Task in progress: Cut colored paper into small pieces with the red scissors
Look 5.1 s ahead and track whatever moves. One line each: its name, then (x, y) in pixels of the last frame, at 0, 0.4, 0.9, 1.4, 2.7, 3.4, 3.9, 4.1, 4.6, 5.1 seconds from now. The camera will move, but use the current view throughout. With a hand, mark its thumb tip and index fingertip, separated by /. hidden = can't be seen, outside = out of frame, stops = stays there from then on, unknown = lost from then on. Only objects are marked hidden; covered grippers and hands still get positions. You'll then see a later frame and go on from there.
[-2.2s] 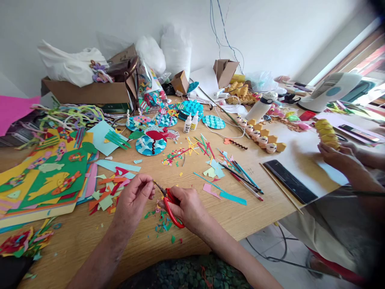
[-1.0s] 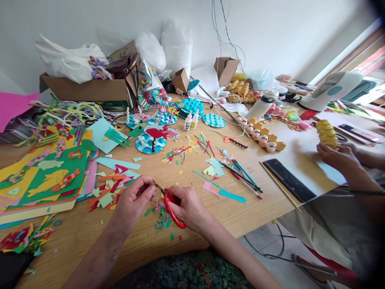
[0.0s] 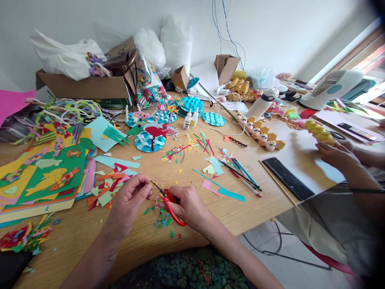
red scissors: (170, 202) (171, 197) (161, 187) (169, 178) (164, 199) (165, 198) (165, 199) (165, 200) (167, 202) (172, 205)
left hand: (152, 184)/(152, 186) (154, 190)/(153, 195) (158, 194)/(158, 198) (157, 186)/(159, 188) (150, 180)/(152, 182) (151, 181)/(153, 182) (148, 180)/(151, 180) (151, 182)/(151, 182) (149, 184)/(150, 186) (152, 189)/(153, 193)
right hand: (157, 203)/(174, 206) (157, 203)/(170, 201) (156, 190)/(162, 191) (158, 180)/(163, 180) (154, 197)/(168, 199) (153, 198)/(169, 200) (152, 198)/(170, 202) (151, 199)/(168, 203) (151, 203)/(168, 206) (158, 210)/(173, 209)

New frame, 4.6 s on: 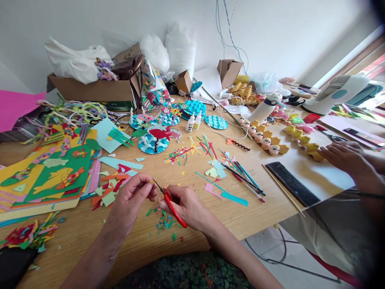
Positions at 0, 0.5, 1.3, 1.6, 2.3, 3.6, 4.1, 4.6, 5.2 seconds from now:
red scissors: (171, 204) (175, 207) (181, 204) (186, 184) (203, 171) (203, 169) (203, 170) (201, 171) (190, 166)
left hand: (153, 185)/(154, 187) (156, 190)/(157, 194) (153, 189)/(151, 193) (160, 167)/(159, 172) (166, 157)/(169, 159) (177, 165)/(180, 169) (181, 170)/(182, 173) (183, 169)/(186, 173) (178, 168)/(181, 174)
right hand: (155, 205)/(171, 208) (162, 212)/(177, 211) (169, 208)/(183, 207) (179, 183)/(188, 186) (195, 167)/(200, 174) (196, 165)/(200, 172) (195, 165)/(199, 173) (193, 167)/(197, 173) (177, 170)/(183, 169)

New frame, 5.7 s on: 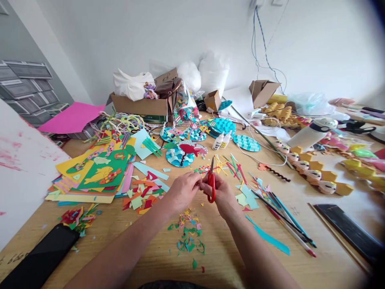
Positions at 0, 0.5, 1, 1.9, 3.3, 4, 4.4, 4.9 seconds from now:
red scissors: (211, 181) (205, 189) (204, 190) (203, 191) (212, 196) (207, 219) stops
left hand: (197, 184)/(202, 188) (193, 191)/(194, 197) (193, 191)/(192, 193) (195, 192)/(193, 194) (193, 190)/(192, 191) (195, 193)/(195, 196) (195, 195)/(194, 197) (192, 194)/(191, 195)
right hand: (199, 184)/(204, 183) (193, 192)/(200, 192) (192, 192)/(199, 193) (195, 193)/(199, 193) (202, 191)/(207, 198) (196, 213)/(210, 220) (196, 215)/(210, 223) (197, 214)/(211, 226)

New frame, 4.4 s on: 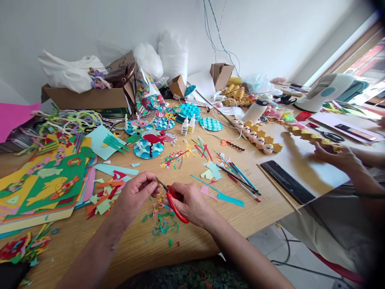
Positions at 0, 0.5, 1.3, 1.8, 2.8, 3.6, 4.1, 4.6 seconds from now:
red scissors: (173, 201) (173, 202) (169, 186) (168, 199) (170, 203) (169, 206) stops
small yellow paper piece: (158, 181) (155, 182) hidden hidden (154, 185) stops
left hand: (158, 182)/(158, 184) (154, 182)/(155, 184) (158, 193)/(158, 197) (162, 205)/(163, 209) (155, 186)/(155, 189) (155, 189)/(156, 191) (151, 188)/(151, 189) (153, 188)/(153, 189)
right hand: (160, 200)/(176, 203) (162, 199)/(177, 205) (163, 193)/(167, 192) (164, 203)/(168, 204) (158, 201)/(170, 203) (157, 205)/(174, 207) (157, 207)/(175, 209) (153, 208)/(168, 208)

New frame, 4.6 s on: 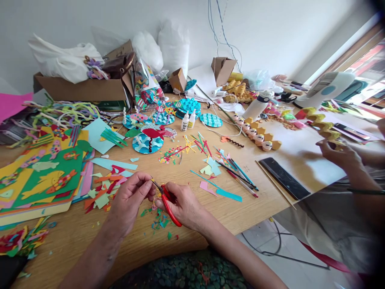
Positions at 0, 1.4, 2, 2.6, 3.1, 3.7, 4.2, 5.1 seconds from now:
red scissors: (168, 202) (170, 204) (171, 190) (172, 178) (185, 178) (202, 200) (202, 206) (199, 204)
pile of small colored paper scraps: (160, 216) (160, 216) (160, 216) (160, 216) (160, 216) (160, 216) (160, 216) (161, 201)
left hand: (153, 183)/(153, 184) (153, 185)/(153, 185) (154, 185)/(154, 189) (154, 182)/(157, 187) (161, 170)/(161, 173) (154, 166)/(158, 167) (163, 201)/(169, 197) (166, 230)/(173, 207)
right hand: (153, 202)/(168, 203) (156, 204)/(172, 206) (156, 197)/(167, 194) (159, 185)/(167, 179) (185, 177)/(186, 181) (203, 197)/(207, 205) (208, 210)/(208, 213) (206, 208)/(204, 208)

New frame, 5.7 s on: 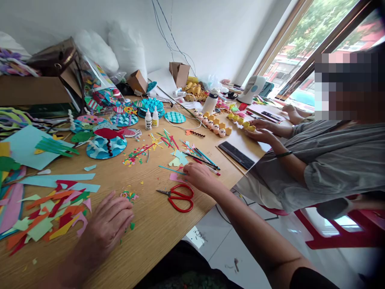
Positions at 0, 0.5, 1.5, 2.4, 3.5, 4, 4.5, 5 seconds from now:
red scissors: (177, 196) (177, 196) (177, 196) (177, 196) (177, 196) (177, 196) (173, 202) (191, 184)
thin teal paper strip: (172, 170) (184, 168) (143, 186) (157, 162) hidden hidden hidden hidden
pile of small colored paper scraps: (129, 202) (124, 213) (124, 213) (124, 213) (125, 214) (123, 218) (131, 221) hidden
left hand: (125, 218)/(133, 215) (120, 213)/(130, 206) (119, 191)/(130, 186) (117, 191)/(122, 191) (112, 223)/(124, 201) (101, 241)/(115, 215) (146, 199)/(153, 183) (154, 209)/(159, 196)
right hand: (186, 177)/(185, 175) (186, 167)/(184, 169) (146, 187)/(144, 188) (169, 173)/(170, 173) (138, 202)/(125, 199) (157, 191)/(149, 185) (183, 201)/(180, 201) (198, 185)/(197, 185)

